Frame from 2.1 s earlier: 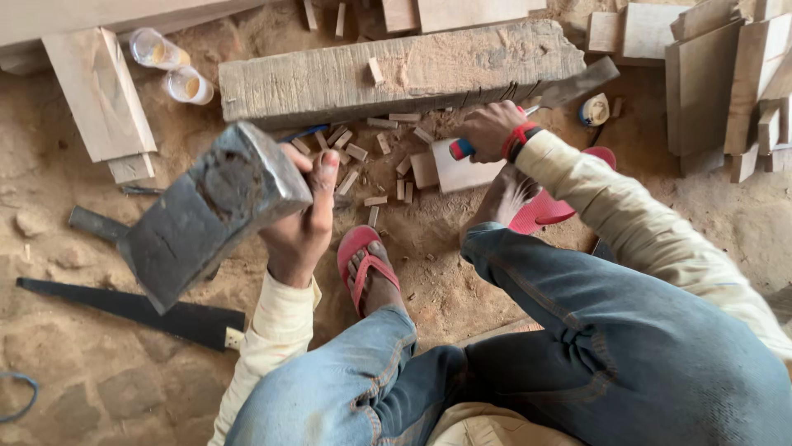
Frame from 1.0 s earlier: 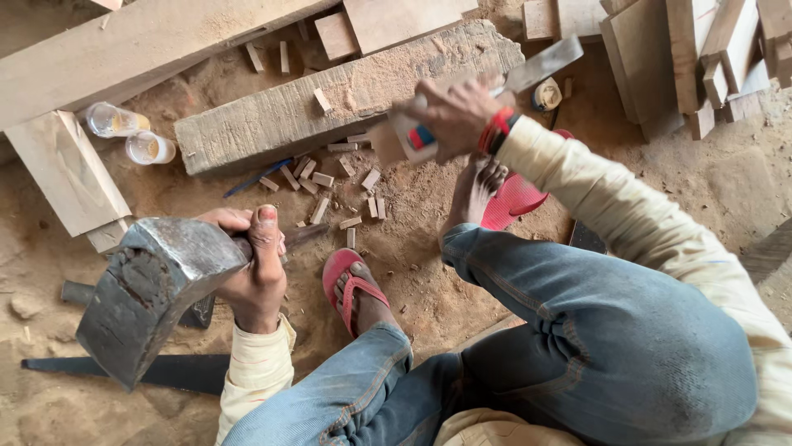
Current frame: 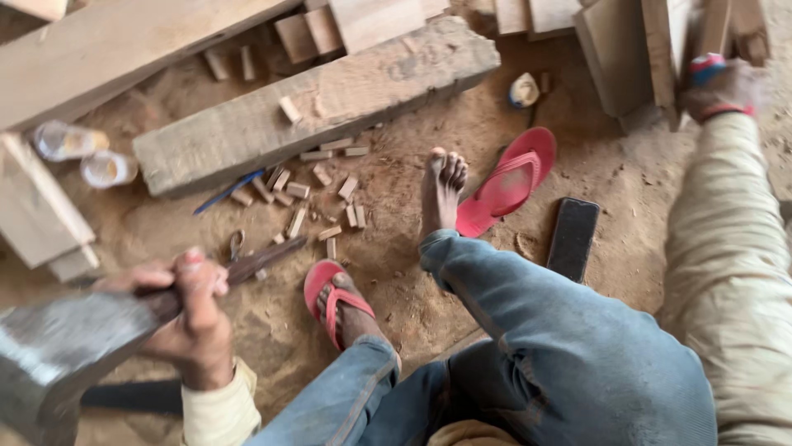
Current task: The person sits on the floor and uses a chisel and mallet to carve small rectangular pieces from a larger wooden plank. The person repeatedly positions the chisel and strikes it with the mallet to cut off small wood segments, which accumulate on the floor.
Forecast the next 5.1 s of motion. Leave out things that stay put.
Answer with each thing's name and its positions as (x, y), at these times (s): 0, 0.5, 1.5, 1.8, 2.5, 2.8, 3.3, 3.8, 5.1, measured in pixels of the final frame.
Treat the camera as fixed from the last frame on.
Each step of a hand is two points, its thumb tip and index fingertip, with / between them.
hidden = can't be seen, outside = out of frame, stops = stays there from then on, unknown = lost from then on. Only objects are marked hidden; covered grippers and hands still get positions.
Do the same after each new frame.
steel adze hammer with wooden handle: (80, 347) (121, 335) (95, 340) (101, 352) (86, 342) (85, 343) (95, 332) (92, 335) (37, 159)
chisel with blue and red handle: (708, 69) (635, 87) (491, 121) (451, 57) (336, 112) (339, 115) (341, 111) (354, 112) (372, 157)
short tenoned wooden board: (712, 31) (601, 81) (404, 171) (381, 178) stops
left hand: (189, 259)/(158, 277) (239, 241)/(204, 253) (202, 245)/(181, 267) (214, 254)/(184, 276) (205, 244)/(181, 271) (203, 245)/(177, 270) (212, 240)/(187, 262) (209, 240)/(185, 264) (239, 219)/(235, 205)
right hand: (671, 80)/(742, 66) (657, 74)/(685, 63) (458, 139)/(447, 131) (434, 37)/(438, 40) (276, 99)/(301, 86) (280, 102)/(306, 95) (309, 132)/(330, 122) (319, 135)/(339, 122) (342, 184)/(356, 169)

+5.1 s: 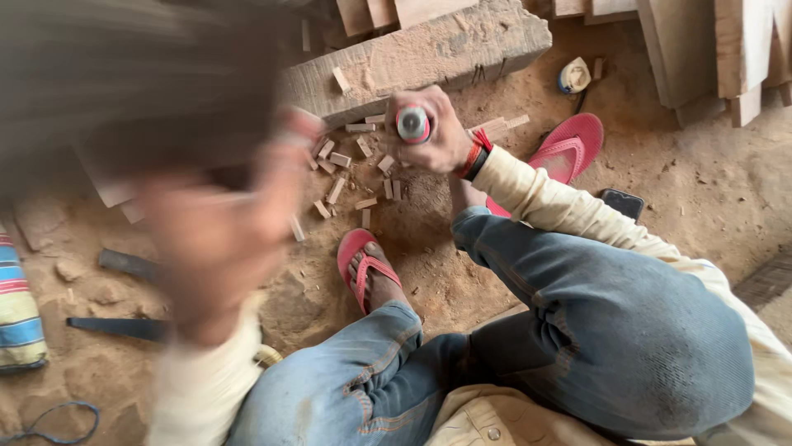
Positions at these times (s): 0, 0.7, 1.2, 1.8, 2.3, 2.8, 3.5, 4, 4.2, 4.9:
steel adze hammer with wooden handle: (142, 81) (75, 168) (209, 135) (268, 164) (230, 256) (214, 249) (203, 249) (205, 240) (207, 239) (186, 248)
chisel with blue and red handle: (415, 125) (404, 131) (418, 128) (405, 142) (462, 95) (501, 98) (493, 114) (494, 106) (492, 103) (364, 102)
short tenoned wooden board: (480, 131) (480, 131) (480, 131) (480, 131) (480, 131) (437, 154) (444, 141) (456, 145) (449, 147) (472, 128)
left hand: (294, 156)/(292, 144) (227, 174)/(217, 133) (345, 160)/(335, 136) (338, 181)/(331, 162) (324, 178)/(302, 198) (312, 176)/(292, 192) (304, 179)/(285, 197) (309, 173)/(286, 185) (309, 175)/(287, 186) (291, 182)/(262, 187)
right hand: (384, 149)/(399, 136) (389, 153)/(395, 138) (398, 156)/(401, 135) (387, 165)/(389, 137) (479, 34)/(485, 44) (445, 145)/(438, 130) (437, 173)/(410, 125) (433, 162)/(432, 148) (433, 154)/(435, 135) (312, 111)/(333, 92)

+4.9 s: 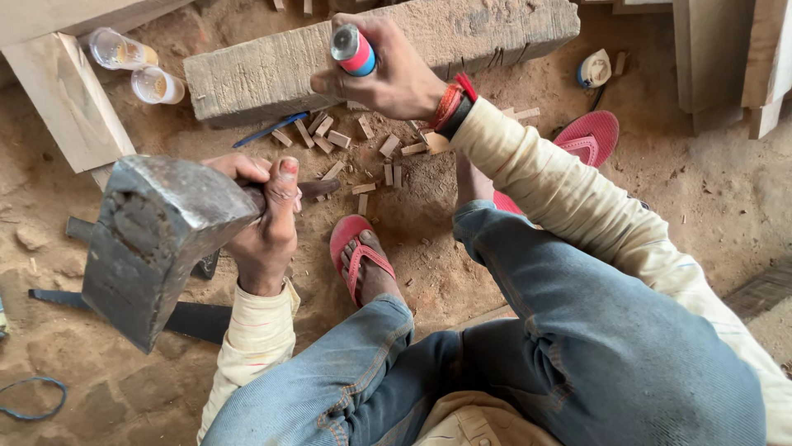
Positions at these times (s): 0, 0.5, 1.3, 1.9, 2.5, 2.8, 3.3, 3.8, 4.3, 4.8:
steel adze hammer with wooden handle: (167, 235) (155, 231) (105, 278) (145, 131) (204, 171) (224, 161) (102, 220) (34, 245) (299, 187) (327, 189)
chisel with blue and red handle: (375, 81) (381, 69) (424, 111) (424, 120) (423, 138) (416, 153) (415, 155) (429, 152) (432, 163) (435, 175)
left hand: (289, 166)/(256, 169) (280, 160)/(247, 170) (313, 195)/(273, 159) (310, 193)/(294, 180) (315, 215)/(315, 194) (215, 206)/(203, 168) (108, 276)/(61, 213) (271, 260)/(260, 212) (361, 233)/(364, 213) (332, 199)/(327, 172)
right hand: (316, 86)/(341, 66) (318, 70)/(347, 55) (386, 124)/(406, 112) (395, 135)/(405, 123) (391, 159)/(396, 132) (396, 171)/(403, 157) (402, 177)/(406, 161) (407, 174)/(406, 153) (405, 189)/(391, 124) (415, 189)/(417, 134)

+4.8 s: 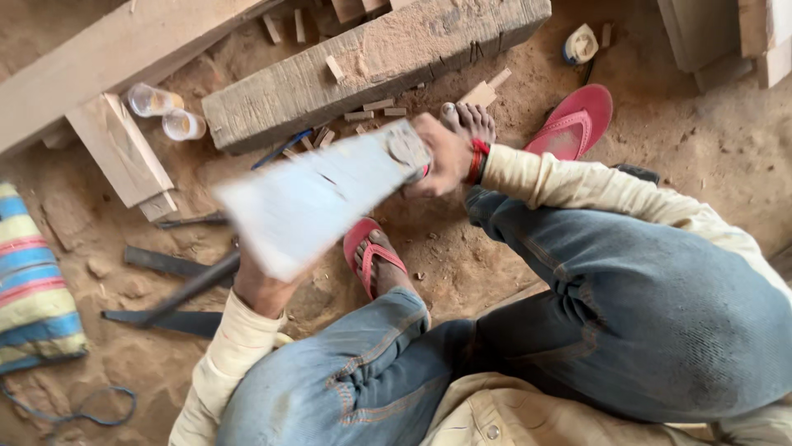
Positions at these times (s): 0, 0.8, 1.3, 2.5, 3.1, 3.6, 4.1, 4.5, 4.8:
steel adze hammer with wooden handle: (319, 192) (220, 268) (236, 263) (229, 267) (213, 273) (208, 271) (77, 230) (226, 90) (72, 153)
chisel with blue and red handle: (421, 168) (574, 38) (495, 76) (418, 89) (349, 86) (343, 94) (389, 107) (390, 110) (385, 123)
short tenoned wooden board: (468, 104) (468, 104) (446, 121) (439, 123) (458, 105) stops
left hand: (325, 200)/(318, 177) (318, 197)/(295, 200) (331, 190)/(313, 205) (321, 191)/(303, 206) (310, 199)/(278, 201) (311, 201)/(280, 203) (151, 244)/(169, 210) (330, 149)/(322, 144) (135, 162)/(117, 150)
right hand: (403, 184)/(399, 133) outside (464, 81)/(480, 68) (394, 148)/(367, 153) (298, 97)/(313, 74) (300, 115)/(318, 93) (370, 136)/(374, 122) (372, 143)/(378, 126) (370, 147)/(379, 132)

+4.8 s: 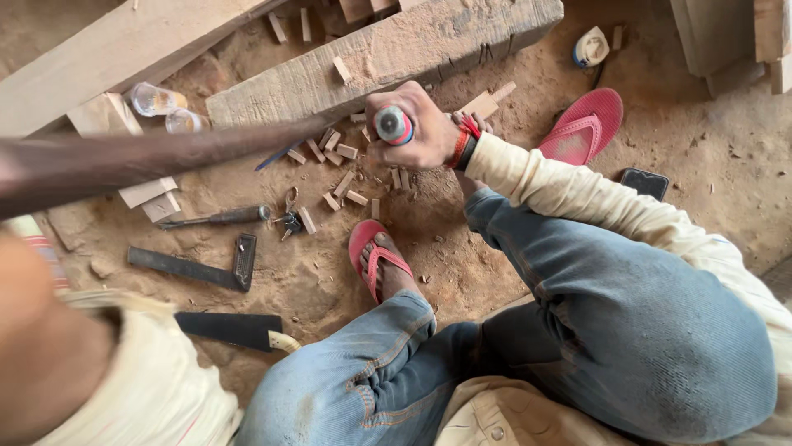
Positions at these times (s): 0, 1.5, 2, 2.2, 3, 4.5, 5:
steel adze hammer with wooden handle: (87, 167) (307, 152) (214, 248) (204, 239) (196, 237) (177, 225) (171, 224)
chisel with blue and red handle: (395, 126) (419, 139) (423, 145) (424, 132) (485, 85) (377, 91) (381, 89)
short tenoned wooden board: (474, 109) (474, 109) (474, 109) (474, 109) (442, 117) (462, 138) (462, 138)
left hand: (150, 176)/(132, 163) (353, 191)/(347, 176) (320, 188)/(297, 193) (311, 187)/(289, 195) (294, 179)/(282, 198) (281, 174)/(264, 190) (276, 175)/(252, 185)
right hand: (379, 151)/(388, 135) (403, 166)/(376, 111) (397, 167)/(405, 156) (401, 162)/(396, 139) (449, 166)/(392, 107) (321, 89)/(343, 73) (324, 92)/(355, 80)

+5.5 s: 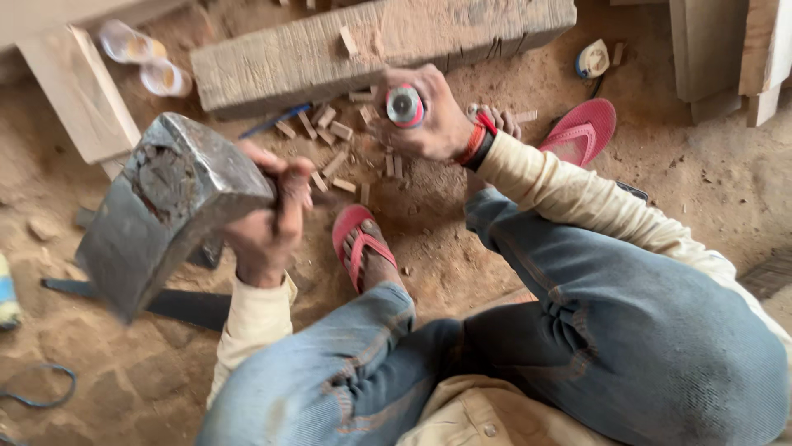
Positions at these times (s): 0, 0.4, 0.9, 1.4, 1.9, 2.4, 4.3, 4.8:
steel adze hammer with wooden handle: (173, 208) (205, 131) (114, 136) (83, 88) (245, 145) (192, 226) (159, 246) (184, 227)
chisel with blue and red handle: (405, 109) (415, 106) (407, 119) (409, 122) (369, 172) hidden (594, 94) (594, 94)
wide tenoned wooden board: (764, 50) (764, 50) (764, 50) (764, 50) (764, 50) (764, 50) outside outside
left hand: (304, 163)/(282, 164) (318, 134)/(300, 114) (187, 188)/(147, 138) (276, 137)/(263, 120) (314, 160)/(308, 137) (306, 163)/(283, 175) (269, 176)/(246, 188) (298, 160)/(276, 172)
right hand: (377, 129)/(382, 112) (391, 133)/(401, 111) (387, 139)/(395, 127) (384, 147)/(383, 120) (364, 201)/(347, 173) outside/(510, 13) (752, 3)/outside (771, 72)/outside

